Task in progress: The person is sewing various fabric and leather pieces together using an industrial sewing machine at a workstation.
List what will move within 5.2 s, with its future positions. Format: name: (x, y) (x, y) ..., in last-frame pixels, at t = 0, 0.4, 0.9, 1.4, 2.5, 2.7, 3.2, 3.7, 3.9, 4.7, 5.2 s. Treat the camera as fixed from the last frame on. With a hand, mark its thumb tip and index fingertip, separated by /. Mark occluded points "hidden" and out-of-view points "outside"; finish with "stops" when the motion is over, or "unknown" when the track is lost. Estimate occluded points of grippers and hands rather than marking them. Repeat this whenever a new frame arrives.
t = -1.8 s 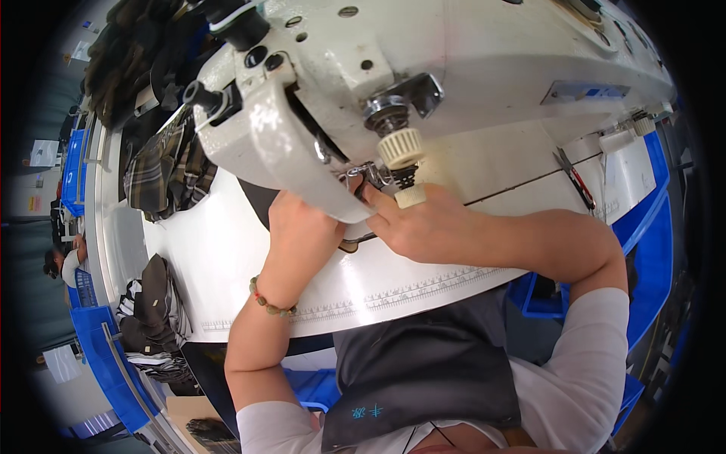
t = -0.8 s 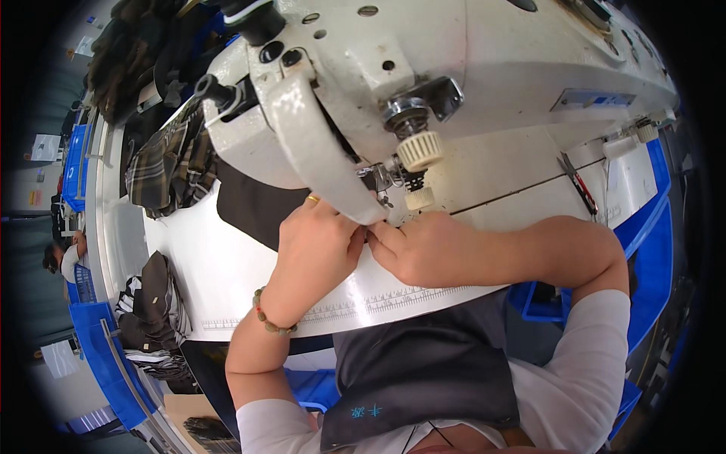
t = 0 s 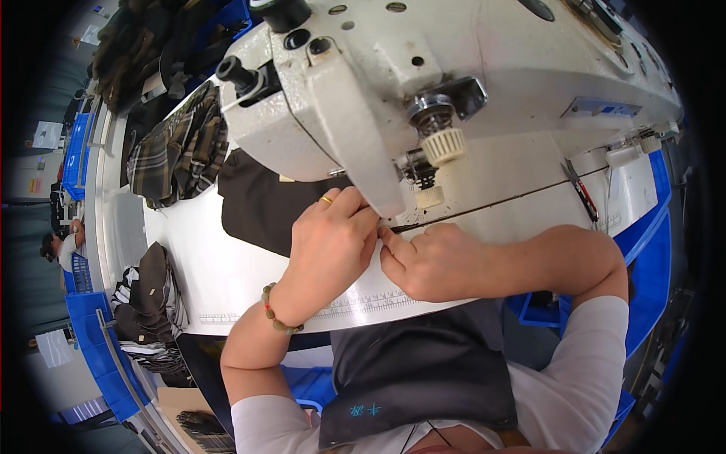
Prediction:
left hand: (368, 222)/(377, 208) (366, 225)/(376, 209) (366, 220)/(375, 204) (371, 220)/(372, 216) (366, 218)/(371, 208) (362, 217)/(369, 206) (356, 216)/(367, 200) (356, 231)/(370, 213) (367, 220)/(376, 190) (365, 222)/(376, 187) (361, 202)/(370, 175)
right hand: (406, 266)/(397, 248) (404, 258)/(397, 242) (403, 257)/(404, 243) (405, 212)/(405, 213) (393, 207)/(398, 203) (388, 205)/(392, 201) (391, 200)/(389, 195) (402, 226)/(404, 222) (402, 228)/(402, 221) (409, 218)/(398, 212) (397, 195)/(401, 194)

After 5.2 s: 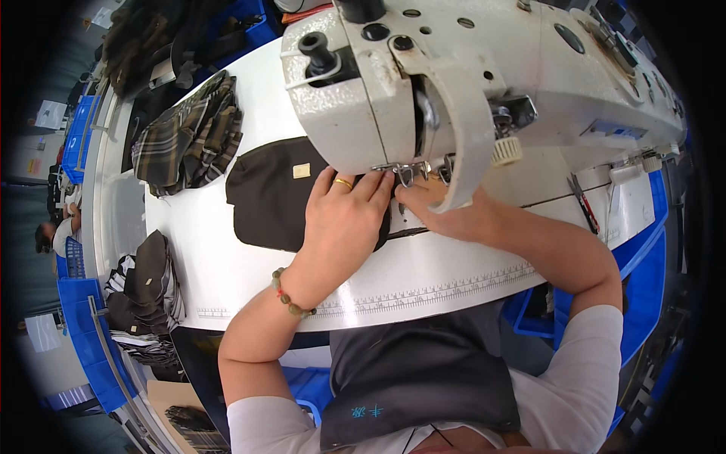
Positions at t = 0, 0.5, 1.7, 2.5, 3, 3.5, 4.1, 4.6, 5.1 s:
dark brown lined fabric panel with sticker: (303, 195) (298, 193) (344, 270) (316, 221) (314, 201) (306, 198) (302, 185) (305, 213) (342, 251)
left hand: (374, 202)/(384, 176) (366, 202)/(377, 175) (364, 209)/(341, 183) (375, 180)/(363, 172) (367, 174)/(356, 152) (370, 221)/(383, 197) (366, 213)/(379, 200) (371, 209)/(382, 189) (385, 235)/(387, 200)
right hand: (409, 198)/(412, 197) (414, 209)/(411, 202) (421, 215)/(423, 215) (415, 198)/(419, 196) (418, 198)/(424, 198) (429, 195)/(433, 193) (414, 216)/(413, 211) (415, 215)/(420, 213) (415, 210)/(414, 207)

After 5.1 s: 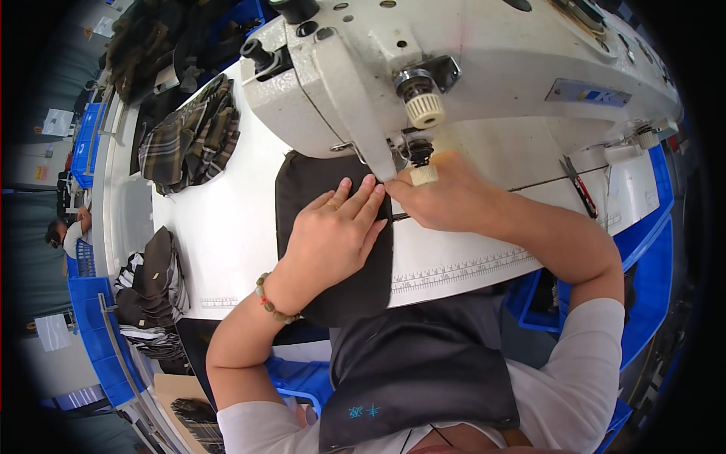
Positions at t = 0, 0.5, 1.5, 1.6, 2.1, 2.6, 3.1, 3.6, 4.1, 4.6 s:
dark brown lined fabric panel with sticker: (335, 238) (339, 230) (334, 190) (331, 180) (310, 166) (302, 162) (311, 196) (311, 202) (304, 207) (439, 287)
left hand: (375, 223)/(377, 188) (394, 310)/(387, 261) (388, 257)/(397, 228) (386, 247)/(396, 216) (370, 200)/(377, 183) (364, 185)/(367, 172) (388, 219)/(377, 188) (393, 210)/(381, 181) (380, 213)/(375, 195) outside
right hand: (405, 198)/(404, 195) (405, 197)/(402, 192) (418, 201)/(391, 199) (416, 196)/(392, 193) (413, 181)/(426, 178) (408, 187)/(422, 181) (415, 177)/(424, 174) (416, 169)/(423, 168) (418, 167)/(426, 166) (486, 279)/(476, 261)

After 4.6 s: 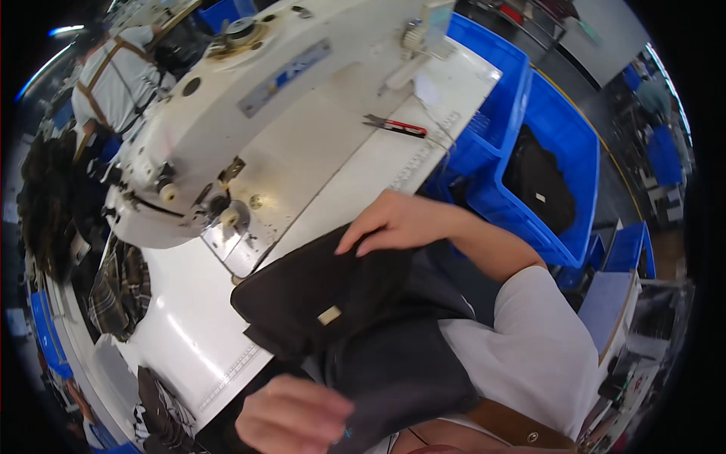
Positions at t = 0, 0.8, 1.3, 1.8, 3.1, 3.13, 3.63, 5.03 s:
dark brown lined fabric panel with sticker: (323, 289) (527, 180) hidden hidden hidden hidden hidden hidden
plaid fabric piece: (119, 289) (119, 289) (119, 289) (116, 298) (231, 308) (231, 311) (236, 324) (229, 273)
dark brown fabric panel with sticker: hidden hidden (147, 427) (147, 427) (147, 427) (147, 427) (127, 431) (234, 346)
dark brown fabric panel with sticker: hidden hidden hidden hidden hidden hidden (153, 429) (174, 370)
left hand: (317, 451)/(311, 448) outside outside (108, 296)/(102, 286) (142, 373)/(137, 361) (140, 379)/(135, 366) (123, 441)/(118, 439) (119, 352)/(117, 352)
right hand: (355, 257)/(336, 251) (522, 141)/(522, 130) (268, 303)/(271, 294) (262, 306)/(264, 291) (252, 287)/(250, 284) (252, 288)/(249, 286) (257, 296)/(256, 297) (239, 285)/(263, 276)

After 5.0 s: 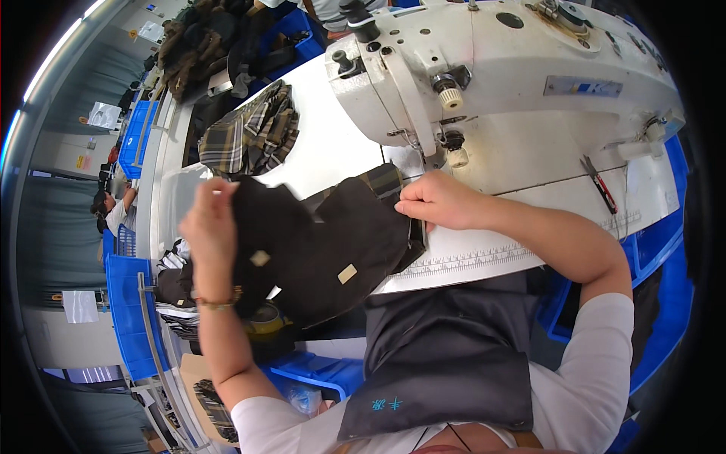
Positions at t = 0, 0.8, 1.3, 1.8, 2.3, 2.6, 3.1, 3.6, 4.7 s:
plaid fabric piece: (380, 187) (367, 189) (386, 213) (358, 218) (404, 185) (403, 192) (396, 193) (389, 200) (457, 238)
dark brown fabric panel with sticker: (340, 252) (341, 250) (348, 258) (346, 292) (381, 262) (386, 271) stops
dark brown fabric panel with sticker: (263, 233) (195, 265) stops
left hand: (224, 185)/(221, 184) (341, 221)/(332, 209) (360, 226)/(358, 215) (348, 260)/(337, 254) (407, 213)/(401, 206) (408, 226)/(402, 216) (406, 227)/(383, 223) (413, 221)/(387, 218) (412, 225)/(409, 219)
right hand: (397, 208)/(422, 217) (407, 226)/(418, 223) (405, 230)/(415, 228) (405, 241)/(421, 233) (438, 221)/(452, 212) (438, 220)/(451, 213) (438, 223)/(449, 216) (437, 228)/(454, 221) (430, 217)/(438, 204)

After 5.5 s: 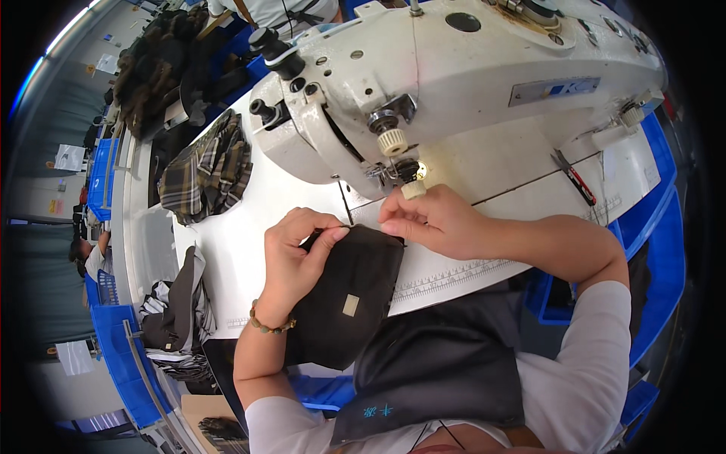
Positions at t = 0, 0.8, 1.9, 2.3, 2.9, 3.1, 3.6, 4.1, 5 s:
plaid fabric piece: hidden hidden (386, 294) (349, 273) (345, 253) (345, 252) (354, 237) (345, 263) (300, 283)
dark brown fabric panel with sticker: (340, 295) (347, 298) (329, 292) (315, 247) (314, 233) (317, 232) (303, 218) (308, 227) (313, 234)
left hand: (341, 230)/(337, 228) (349, 233)/(344, 231) (355, 220)/(356, 219) (365, 176)/(364, 161) (362, 165)/(361, 149) (339, 175)/(337, 152) (337, 210)/(364, 189) (360, 209)/(374, 198) (374, 229)/(384, 210)
right hand: (392, 234)/(393, 223) (396, 238)/(389, 237) (408, 256)/(384, 261) (397, 224)/(400, 220) (394, 204)/(400, 199) (394, 204)/(400, 198) (397, 228)/(383, 218) (408, 244)/(389, 232) (414, 248)/(393, 232)

